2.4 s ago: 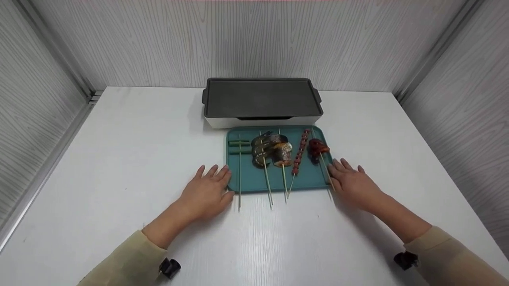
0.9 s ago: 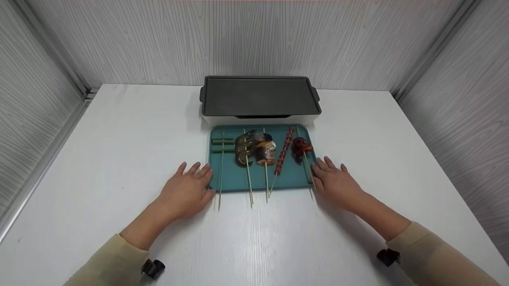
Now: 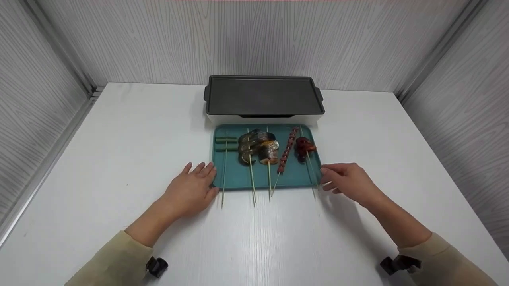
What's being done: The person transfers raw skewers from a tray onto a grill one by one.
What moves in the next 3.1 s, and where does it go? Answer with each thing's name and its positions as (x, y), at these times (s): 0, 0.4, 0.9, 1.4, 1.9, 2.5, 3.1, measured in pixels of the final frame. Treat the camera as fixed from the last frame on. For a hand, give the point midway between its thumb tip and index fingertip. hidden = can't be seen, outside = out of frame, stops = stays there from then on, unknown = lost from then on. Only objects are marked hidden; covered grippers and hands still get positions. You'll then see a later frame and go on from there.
dark red octopus skewer: (305, 149) (305, 149) (303, 147) (305, 149) (311, 140) (312, 97) (305, 88)
right hand: (318, 166) (310, 173) (308, 175) (313, 175) (320, 171) (318, 130) (309, 112)

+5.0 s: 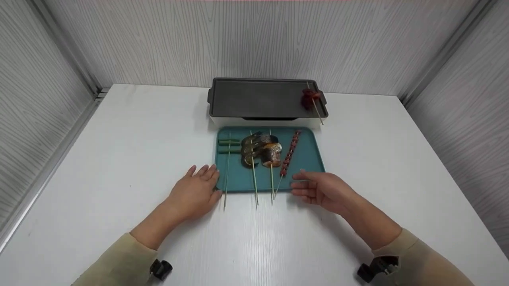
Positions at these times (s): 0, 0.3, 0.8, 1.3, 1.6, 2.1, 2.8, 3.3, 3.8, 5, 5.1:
thin red meat skewer: (290, 154) (290, 154) (290, 154) (290, 152) (291, 154) (294, 155) (299, 152) (304, 147) (305, 136) (293, 95) (292, 94)
right hand: (294, 171) (286, 176) (278, 177) (276, 177) (278, 177) (281, 182) (294, 179) (302, 178) (304, 169) (294, 120) (294, 119)

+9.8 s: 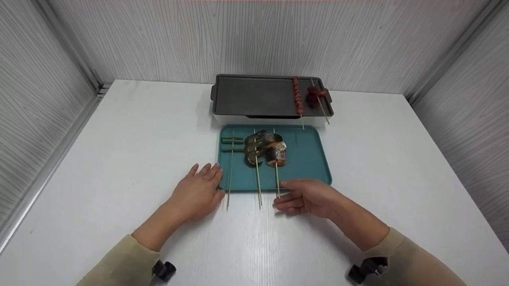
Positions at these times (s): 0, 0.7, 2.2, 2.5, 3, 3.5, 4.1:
silver and orange fish skewer: (275, 149) (278, 149) (284, 146) (284, 144) (282, 124) (279, 95) (280, 87)
right hand: (278, 182) (287, 178) (294, 171) (295, 170) (294, 156) (285, 123) (280, 110)

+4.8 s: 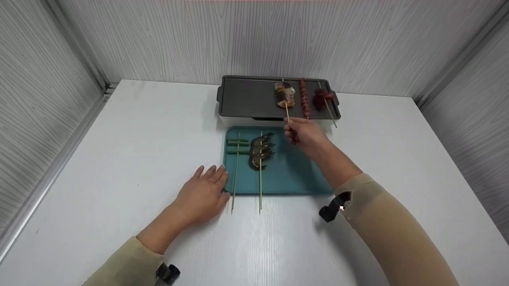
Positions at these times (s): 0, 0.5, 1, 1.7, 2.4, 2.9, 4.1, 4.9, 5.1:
right hand: (284, 117) (287, 126) (301, 146) (316, 170) stops

